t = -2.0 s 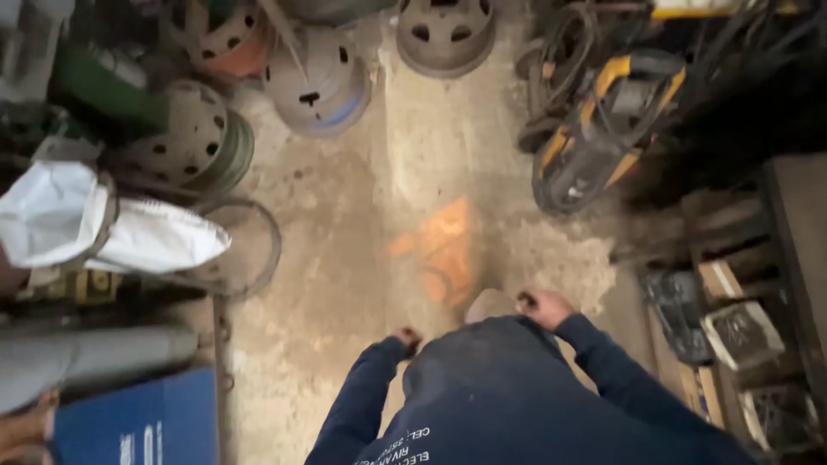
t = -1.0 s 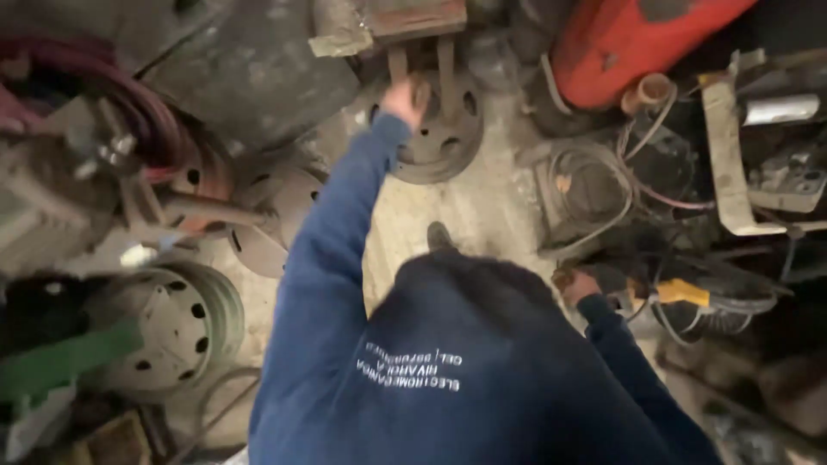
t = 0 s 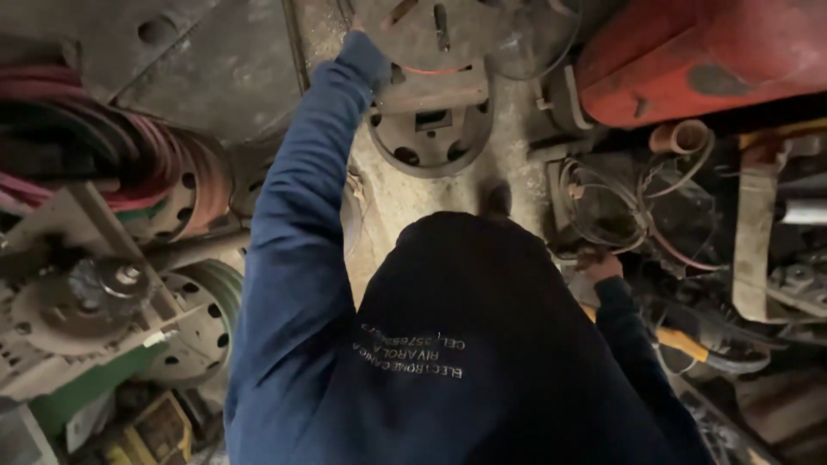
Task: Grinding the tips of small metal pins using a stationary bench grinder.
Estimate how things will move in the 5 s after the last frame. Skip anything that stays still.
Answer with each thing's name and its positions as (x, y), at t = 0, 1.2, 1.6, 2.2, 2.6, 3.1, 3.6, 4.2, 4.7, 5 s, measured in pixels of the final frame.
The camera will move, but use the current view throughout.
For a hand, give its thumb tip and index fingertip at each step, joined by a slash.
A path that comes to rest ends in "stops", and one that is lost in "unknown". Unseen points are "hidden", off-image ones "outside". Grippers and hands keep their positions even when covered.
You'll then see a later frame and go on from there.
small metal pin: hidden hidden hidden (292, 332) (216, 375) (205, 337) (160, 333) (146, 334) (161, 325) (162, 327)
right hand: (580, 252)/(587, 242) (570, 203)/(569, 196) (515, 217)/(512, 213) (292, 333)/(294, 326) (220, 372)/(218, 368) (208, 335)/(206, 328) (161, 333)/(160, 327) (157, 325)/(152, 324) (161, 322)/(177, 317) (151, 329)/(178, 326)

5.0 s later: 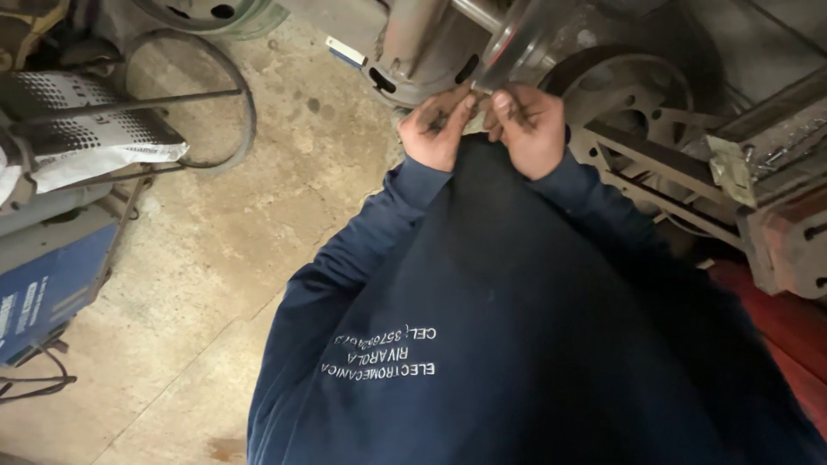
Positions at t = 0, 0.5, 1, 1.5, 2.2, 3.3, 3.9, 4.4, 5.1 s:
right hand: (500, 96)/(489, 112) (502, 93)/(492, 121) (489, 103)/(482, 121) (492, 105)/(495, 93) (497, 94)/(493, 96) (508, 87)/(491, 107) (510, 87)/(494, 110) (496, 99)/(496, 91) (500, 87)/(490, 113)

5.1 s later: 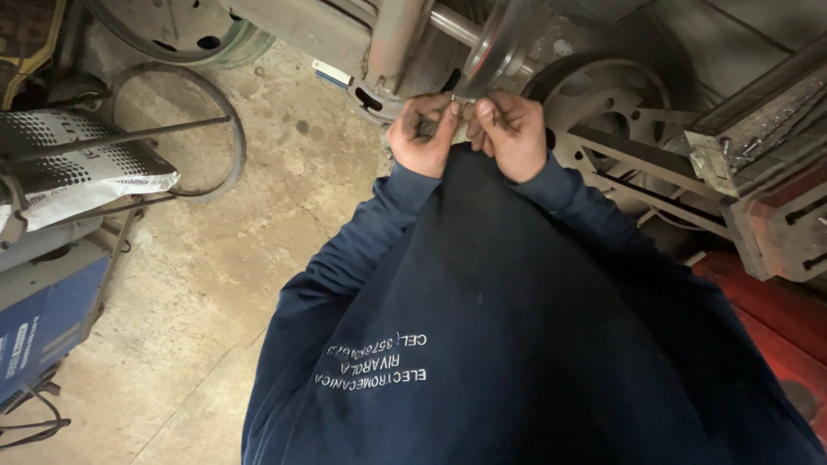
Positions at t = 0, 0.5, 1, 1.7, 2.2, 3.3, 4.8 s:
small metal pin: (463, 99) (464, 102) (463, 105) (466, 110) (465, 104) (455, 125) (472, 106)
left hand: (454, 107)/(443, 98) (455, 104)/(444, 97) (453, 108)/(446, 101) (453, 117)/(444, 106) (455, 112)/(445, 106) (458, 139)/(462, 137) (459, 107)/(455, 102)
right hand: (481, 101)/(474, 126) (487, 100)/(475, 125) (487, 101)/(470, 123) (476, 114)/(481, 105) (477, 108)/(482, 99) (467, 142)/(468, 123) (489, 107)/(478, 115)

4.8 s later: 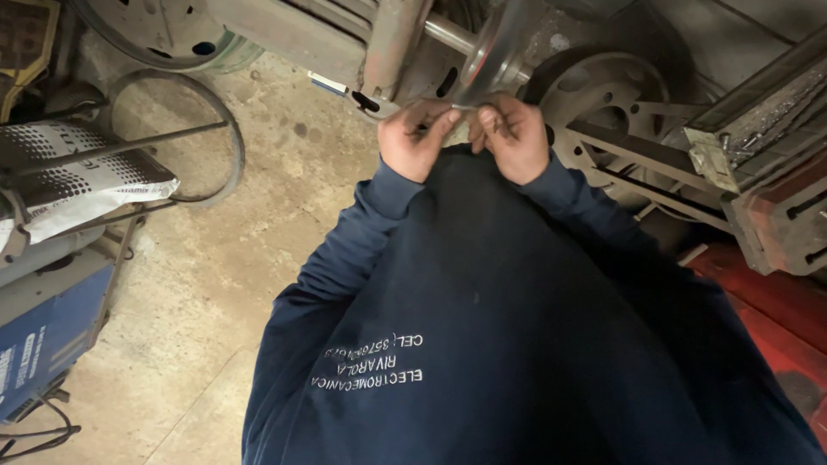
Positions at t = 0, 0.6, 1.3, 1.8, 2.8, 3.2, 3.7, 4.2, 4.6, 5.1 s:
small metal pin: (467, 110) (463, 106) (460, 118) (466, 109) (455, 114) (459, 114) (460, 111) (460, 156) (589, 250) hidden
left hand: (454, 112)/(450, 107) (451, 108)/(441, 103) (451, 123)/(448, 113) (452, 113)/(449, 102) (451, 120)/(448, 114) (457, 123)/(456, 111) (455, 116)/(453, 107) (455, 163)/(458, 152) (545, 230)/(546, 219) (638, 338)/(641, 330)
right hand: (484, 111)/(473, 118) (484, 102)/(474, 132) (479, 116)/(476, 128) (476, 115)/(481, 106) (470, 115)/(466, 142) (471, 120)/(450, 131) (471, 119)/(454, 135) (462, 161)/(455, 166) (581, 245)/(588, 236) unknown

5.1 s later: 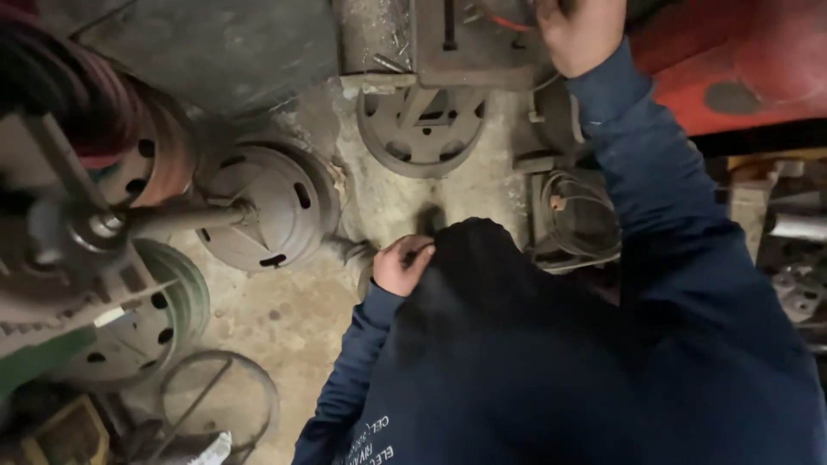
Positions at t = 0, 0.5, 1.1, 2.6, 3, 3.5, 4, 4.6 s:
small metal pin: hidden hidden hidden (143, 282) (127, 272) (117, 270) (109, 269) (119, 265)
left hand: (428, 247)/(426, 239) (430, 241)/(428, 234) (415, 248)/(421, 251) (149, 288)/(157, 277) (134, 278)/(146, 267) (121, 274)/(132, 268) (105, 276)/(110, 272) (118, 272)/(125, 271)

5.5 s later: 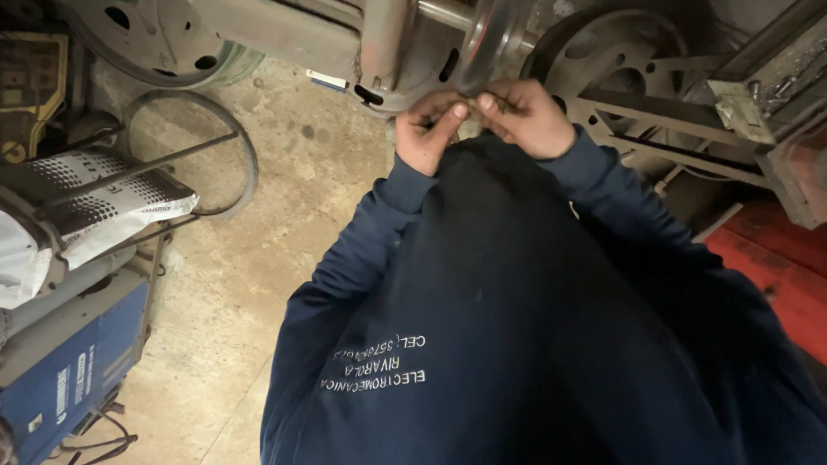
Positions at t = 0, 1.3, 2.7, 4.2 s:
right hand: (484, 98)/(478, 116) (485, 102)/(486, 91) (469, 109)/(487, 97) (482, 98)/(476, 116)

